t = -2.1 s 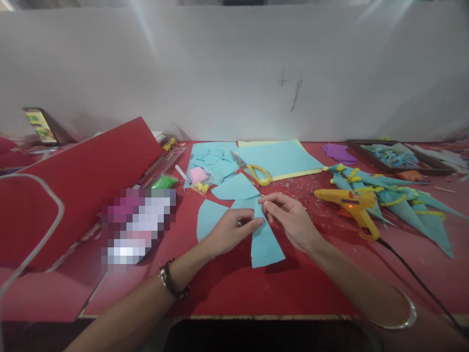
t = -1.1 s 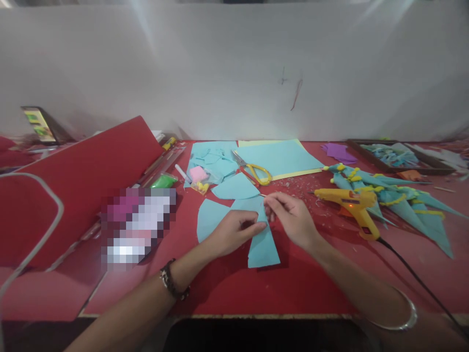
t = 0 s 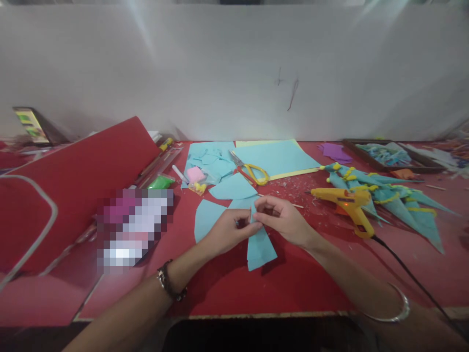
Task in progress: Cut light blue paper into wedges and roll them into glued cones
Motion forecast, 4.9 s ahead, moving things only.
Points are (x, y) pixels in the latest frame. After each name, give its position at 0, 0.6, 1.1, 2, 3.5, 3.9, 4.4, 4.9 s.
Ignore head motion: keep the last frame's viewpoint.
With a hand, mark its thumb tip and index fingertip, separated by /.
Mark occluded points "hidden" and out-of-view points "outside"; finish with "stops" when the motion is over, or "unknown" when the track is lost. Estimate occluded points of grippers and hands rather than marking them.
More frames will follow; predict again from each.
yellow and red handled scissors: (248, 168) (248, 168) (248, 168) (248, 168) (241, 166) (240, 166) (266, 179) (250, 221)
light blue paper wedge: (259, 242) (257, 242) (255, 241) (253, 225) (202, 246) stops
light blue fan-shaped paper piece: (233, 188) (233, 188) (233, 188) (233, 188) (228, 187) (223, 188) (206, 171) (186, 161)
left hand: (262, 223)/(244, 232) (260, 220)/(243, 230) (260, 220)/(243, 230) (253, 211)/(238, 222) (234, 195)/(232, 211) (226, 184)/(228, 208) (210, 161)/(219, 190) (189, 134)/(204, 166)
right hand: (252, 216)/(254, 210) (264, 196)/(262, 205) (257, 206)/(259, 217) (259, 196)/(258, 202) (241, 175)/(246, 171) (239, 172)/(244, 169) (254, 190)/(251, 195) (238, 242)/(249, 242)

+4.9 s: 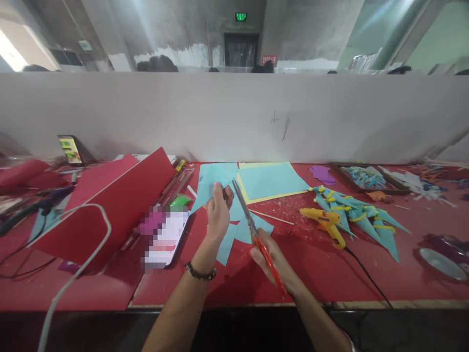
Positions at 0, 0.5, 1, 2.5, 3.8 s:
yellow and red handled scissors: (255, 235) (257, 234) (259, 234) (256, 240) (263, 245)
light blue fan-shaped paper piece: (209, 190) (219, 192) (219, 192) (217, 196) (221, 204)
left hand: (218, 180)/(226, 198) (233, 188)/(233, 209) (235, 189)/(233, 215) (231, 193)/(237, 209) (239, 199)/(239, 222)
right hand: (247, 248)/(254, 249) (252, 245)/(261, 253) (254, 248)/(261, 254) (253, 251)/(262, 260) (258, 260)/(268, 264)

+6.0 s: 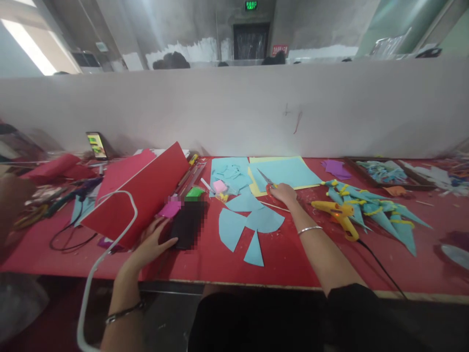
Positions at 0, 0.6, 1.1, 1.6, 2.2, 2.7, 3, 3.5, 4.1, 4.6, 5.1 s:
light blue paper wedge: (254, 252) (254, 252) (254, 252) (254, 253) (256, 242) (262, 247) (269, 257) (269, 258) (261, 246) (263, 248) (259, 251)
right hand: (268, 186)/(276, 191) (269, 189)/(274, 188) (269, 229)/(266, 220) (250, 266)/(248, 237) (263, 235)/(260, 243) (263, 246)/(261, 241) (260, 251)/(261, 244) (264, 250)/(259, 243) (256, 270)/(249, 249) (256, 253)/(265, 274) (250, 260)/(261, 282)

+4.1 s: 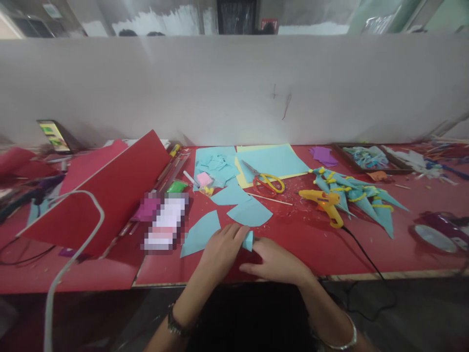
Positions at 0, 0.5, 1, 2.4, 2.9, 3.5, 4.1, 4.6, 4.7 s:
light blue paper wedge: (248, 242) (250, 243) (245, 248) (244, 247) (241, 248) (186, 228) (198, 222) stops
light blue paper wedge: (202, 233) (202, 233) (202, 233) (202, 233) (202, 233) (200, 234) (233, 255) (236, 248) (236, 244)
left hand: (236, 241)/(246, 233) (241, 246)/(244, 241) (238, 253)/(239, 247) (225, 250)/(220, 267) (221, 253)/(217, 272) (169, 249)/(173, 248) (200, 245)/(198, 230) (237, 272)/(244, 257) (234, 263)/(238, 257)
right hand: (241, 269)/(234, 247) (241, 252)/(250, 272) (235, 259)/(246, 281) (242, 256)/(243, 262) (238, 258)/(238, 263) (203, 276)/(199, 244) (247, 260)/(237, 257) (253, 258)/(247, 254) (254, 255)/(249, 254)

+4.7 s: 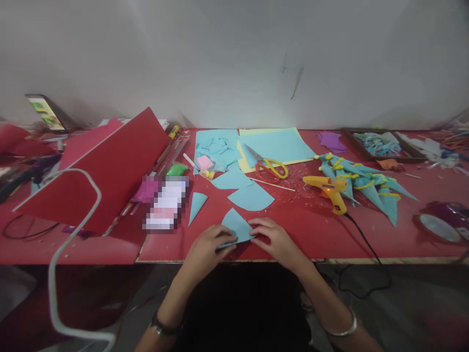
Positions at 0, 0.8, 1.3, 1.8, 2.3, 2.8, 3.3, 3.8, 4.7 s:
left hand: (233, 244)/(237, 239) (232, 237)/(232, 239) (233, 236)/(231, 238) (227, 233)/(221, 240) (231, 235)/(223, 236) (224, 236)/(218, 243) (224, 240)/(220, 248) (222, 237)/(215, 249) (207, 253)/(225, 247)
right hand: (253, 238)/(248, 236) (257, 230)/(255, 231) (246, 235)/(247, 234) (245, 232)/(250, 235) (246, 229)/(250, 235) (247, 230)/(250, 235) (251, 234)/(252, 238) (251, 231)/(253, 238) (260, 231)/(253, 233)

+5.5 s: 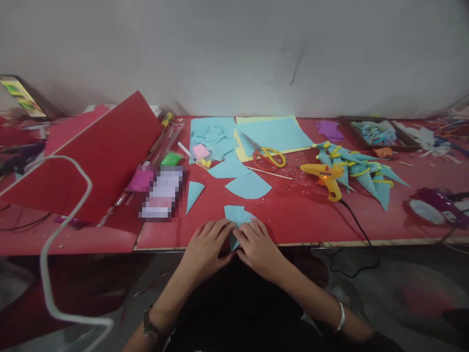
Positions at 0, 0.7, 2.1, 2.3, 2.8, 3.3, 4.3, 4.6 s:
left hand: (231, 247)/(236, 225) (185, 194)/(180, 176) (228, 224)/(220, 233) (224, 225)/(217, 232) (227, 238)/(242, 231) (218, 243)/(233, 231) (226, 237)/(234, 226) (228, 231)/(234, 218)
right hand: (238, 246)/(231, 229) (248, 233)/(241, 232) (245, 216)/(251, 220) (244, 216)/(250, 219) (243, 215)/(249, 217) (236, 222)/(247, 212) (260, 217)/(251, 205) (247, 222)/(245, 199)

